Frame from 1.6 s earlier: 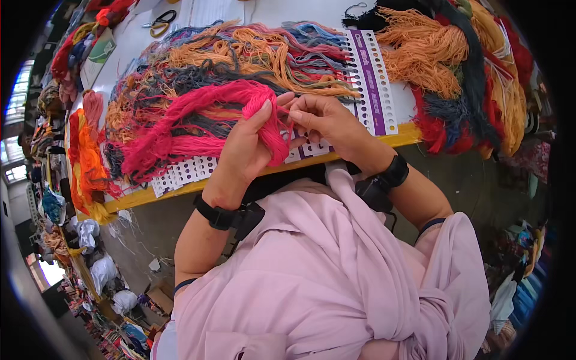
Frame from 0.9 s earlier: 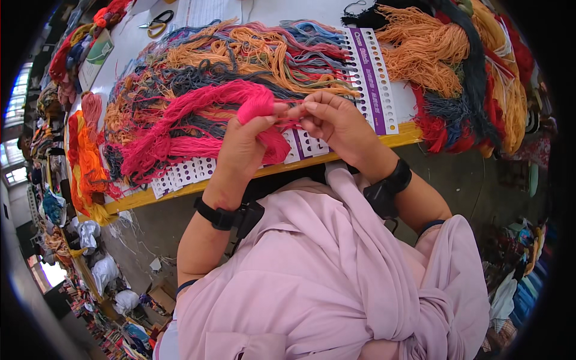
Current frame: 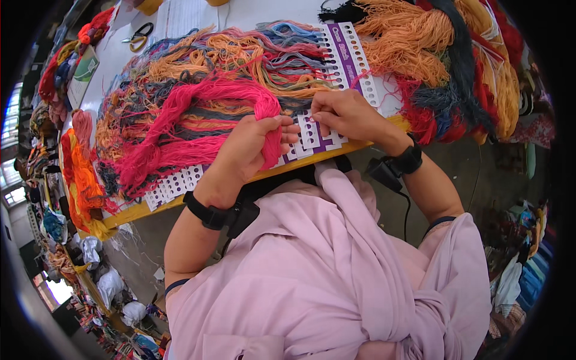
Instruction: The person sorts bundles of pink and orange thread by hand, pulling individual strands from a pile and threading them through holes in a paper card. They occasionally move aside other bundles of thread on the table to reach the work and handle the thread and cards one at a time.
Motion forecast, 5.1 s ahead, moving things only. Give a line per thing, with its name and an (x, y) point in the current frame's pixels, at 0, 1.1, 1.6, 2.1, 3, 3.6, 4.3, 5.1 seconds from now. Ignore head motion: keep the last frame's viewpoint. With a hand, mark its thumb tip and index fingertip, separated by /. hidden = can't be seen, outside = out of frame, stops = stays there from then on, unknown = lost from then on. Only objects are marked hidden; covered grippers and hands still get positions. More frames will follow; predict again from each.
pink thread bundle: (198, 112) (201, 110) (147, 143) (192, 126) (193, 125) (193, 125) (129, 156) (203, 106)
left hand: (280, 117)/(291, 120) (300, 117)/(302, 119) (128, 111)/(137, 110) (252, 101)/(277, 93) (259, 110)/(261, 92) (267, 109)/(263, 94) (66, 173)/(66, 167) (314, 117)/(312, 124)
right hand: (317, 111)/(318, 112) (316, 118)/(318, 117) (316, 119)/(320, 119) (272, 119)/(274, 123) (285, 113)/(281, 119) (282, 114)/(280, 121) (535, 118)/(533, 111) (330, 115)/(332, 114)

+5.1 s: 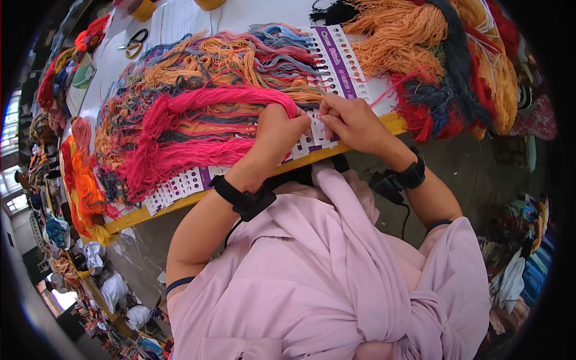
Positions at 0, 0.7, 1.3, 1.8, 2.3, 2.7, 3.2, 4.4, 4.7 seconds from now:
pink thread bundle: (198, 112) (199, 113) (197, 115) (200, 115) (204, 116) (176, 124) (189, 123) (194, 126) (168, 131)
left hand: (308, 120)/(307, 127) (306, 122)/(308, 126) (282, 104)/(286, 108) (312, 121)/(313, 125) (301, 111)/(307, 118) (141, 103)/(148, 98) (256, 98)/(283, 93) (276, 129)/(265, 94) (113, 128)/(111, 119)
right hand: (324, 118)/(326, 116) (320, 116)/(322, 115) (322, 123)/(323, 121) (320, 115)/(322, 122) (322, 107)/(323, 116) (319, 107)/(324, 119) (283, 107)/(287, 108) (273, 118)/(271, 112) (420, 70)/(417, 66)

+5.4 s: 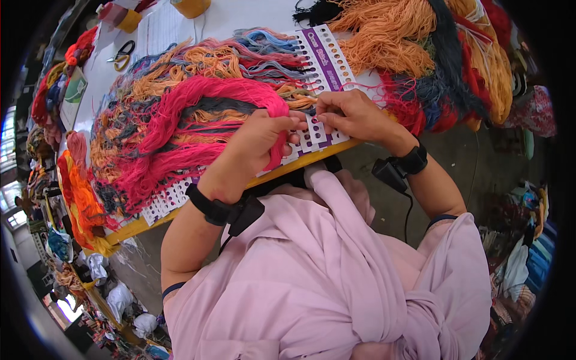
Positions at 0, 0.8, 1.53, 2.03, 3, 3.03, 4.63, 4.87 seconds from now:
pink thread bundle: (193, 108) (196, 107) (195, 110) (194, 108) (207, 122) (190, 122) (175, 136) (176, 135)
left hand: (296, 114)/(304, 117) (313, 117)/(314, 123) (292, 114)/(295, 112) (309, 119)/(310, 118) (213, 97)/(216, 101) (172, 102)/(175, 106) (225, 108)/(257, 96) (224, 109)/(255, 98)
right hand: (323, 118)/(324, 116) (321, 116)/(323, 112) (321, 111)/(322, 106) (324, 110)/(326, 108) (324, 110)/(324, 112) (322, 111)/(322, 113) (257, 129)/(261, 136) (264, 126)/(264, 132)

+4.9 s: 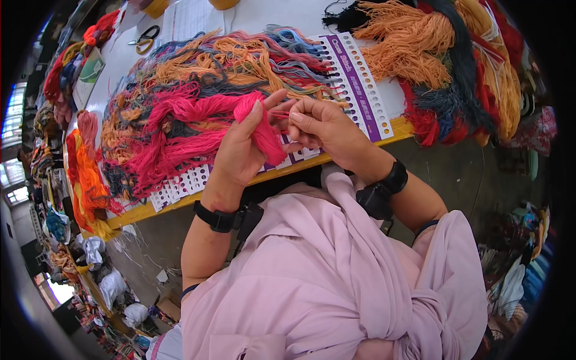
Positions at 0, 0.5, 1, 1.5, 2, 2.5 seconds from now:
pink thread bundle: (203, 117) (165, 123) (226, 105) (233, 101) stops
left hand: (255, 98)/(285, 92) (113, 116)/(119, 114) (328, 104)/(337, 118) (339, 112)/(334, 122) (340, 115)/(341, 117) (322, 98)/(328, 97)
right hand: (292, 119)/(291, 124) (491, 95)/(492, 93) (377, 89)/(375, 91) (360, 93)/(361, 96) (352, 112)/(351, 111) (349, 119)/(351, 115)

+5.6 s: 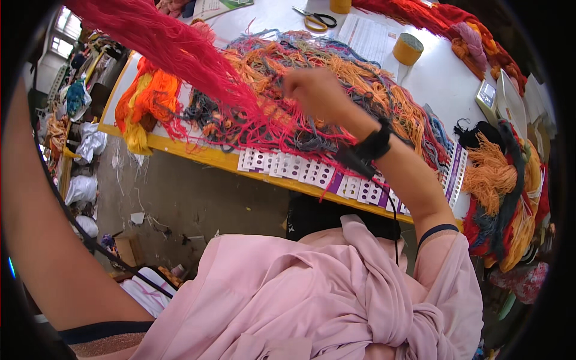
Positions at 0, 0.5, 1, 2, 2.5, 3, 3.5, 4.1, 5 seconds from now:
pink thread bundle: hidden hidden (87, 212) (282, 171) (290, 178) (292, 185) (279, 224) (218, 207) (242, 206)
right hand: (293, 96)/(288, 96) (272, 122)/(253, 106) (296, 71)/(287, 61) (323, 127)/(311, 121) (325, 90)/(318, 86) (341, 185)/(326, 180) (263, 199)/(252, 194) (234, 219)/(237, 215) (248, 205)/(251, 206)

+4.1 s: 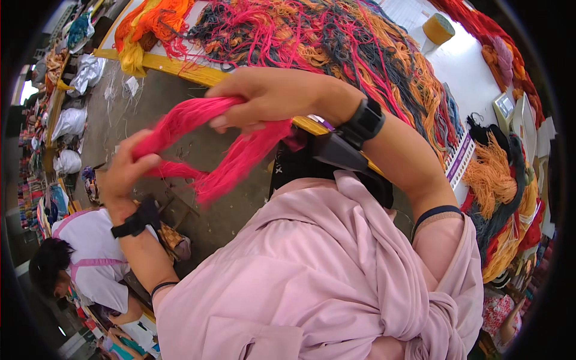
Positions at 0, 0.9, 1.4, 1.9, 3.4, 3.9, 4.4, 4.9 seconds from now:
pink thread bundle: (203, 121) (231, 122) outside (514, 222) (517, 232) (548, 213) (545, 207) (531, 206)
left hand: (160, 148)/(166, 142) (220, 129)/(228, 116) unknown
right hand: (218, 132)/(223, 131) (239, 117)/(241, 122) (295, 128)/(307, 18) unknown

